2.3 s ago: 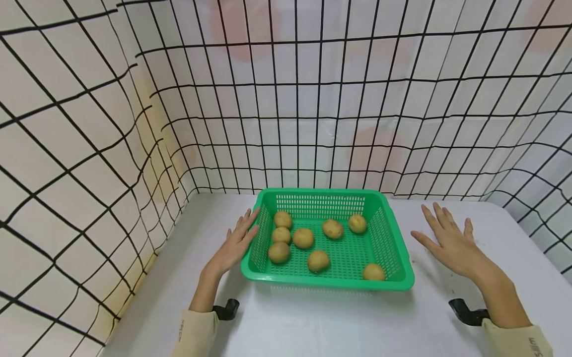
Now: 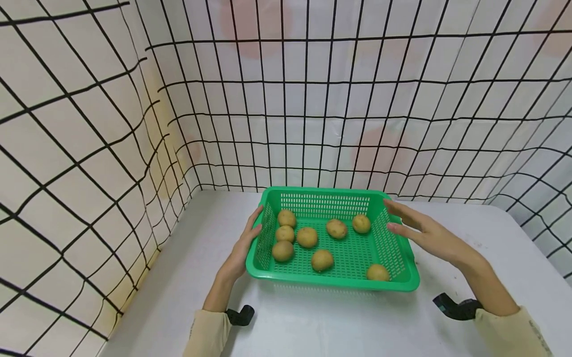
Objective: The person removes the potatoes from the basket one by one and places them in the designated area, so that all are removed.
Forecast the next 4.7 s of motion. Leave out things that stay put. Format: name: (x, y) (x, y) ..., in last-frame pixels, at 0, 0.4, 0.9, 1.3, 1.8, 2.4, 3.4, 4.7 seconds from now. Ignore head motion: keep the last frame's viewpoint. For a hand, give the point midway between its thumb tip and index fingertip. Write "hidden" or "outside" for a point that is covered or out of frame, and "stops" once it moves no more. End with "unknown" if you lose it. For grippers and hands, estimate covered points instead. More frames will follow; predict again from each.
right hand: (390, 213) (385, 200) (367, 194) (353, 194) (344, 202) (340, 213) (336, 226) (334, 228)

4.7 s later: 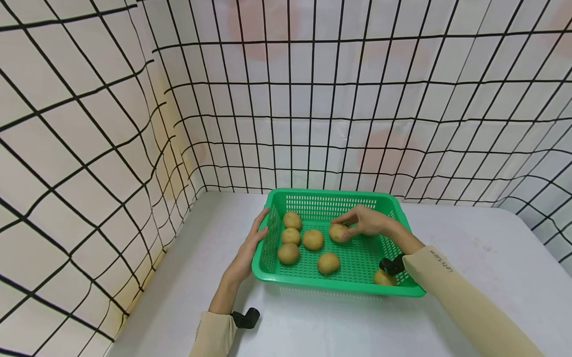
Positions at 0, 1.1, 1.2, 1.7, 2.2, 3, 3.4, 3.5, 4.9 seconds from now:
oval potato with dark spots: (340, 232) (348, 214) (352, 210) (386, 197) (426, 203) (469, 239) (471, 248) stops
right hand: (340, 230) (350, 211) (354, 207) (389, 194) (429, 198) (470, 233) (471, 241) (470, 241) (469, 222)

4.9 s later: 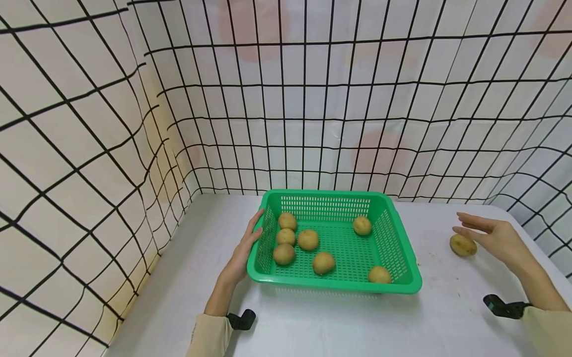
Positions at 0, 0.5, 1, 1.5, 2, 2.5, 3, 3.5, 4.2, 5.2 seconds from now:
right hand: (461, 219) (426, 198) (396, 182) (358, 182) (337, 187) (328, 197) (324, 202) (320, 210) (315, 223) (311, 237)

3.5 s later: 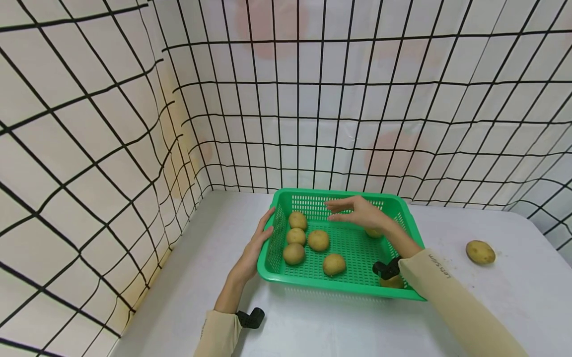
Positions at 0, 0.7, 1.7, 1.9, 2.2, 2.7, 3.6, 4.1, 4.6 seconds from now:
right hand: (332, 211) (326, 224) (321, 238) stops

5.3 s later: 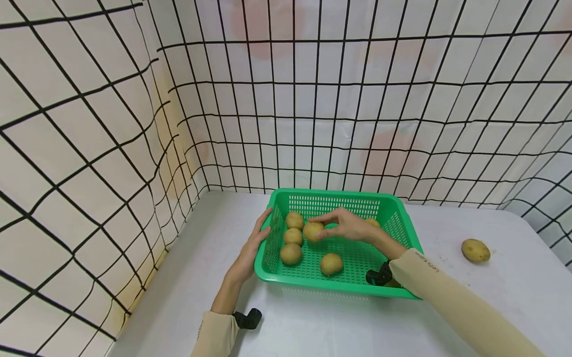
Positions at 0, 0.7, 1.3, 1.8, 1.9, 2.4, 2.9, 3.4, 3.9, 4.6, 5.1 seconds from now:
smooth yellow-brown potato: (314, 231) (313, 225) (326, 214) (350, 208) (355, 207) (384, 204) (415, 211) (437, 227) (446, 244) (448, 253) (445, 254)
right hand: (317, 229) (316, 223) (330, 211) (353, 206) (359, 204) (389, 202) (421, 208) (440, 222) (449, 240) (449, 248) (446, 250)

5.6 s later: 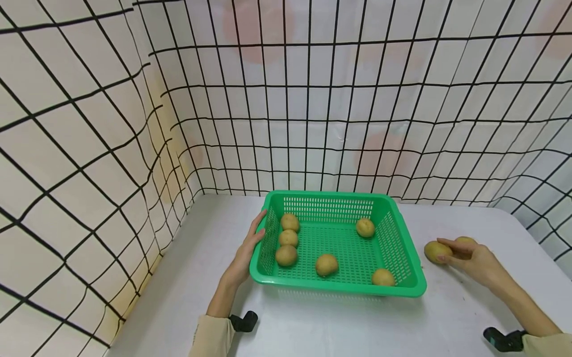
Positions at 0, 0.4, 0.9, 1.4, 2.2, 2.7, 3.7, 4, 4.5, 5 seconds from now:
right hand: (440, 248) (440, 249) (439, 241) (427, 224) (405, 198) (379, 188) (321, 201) (310, 209) (299, 220) (296, 226)

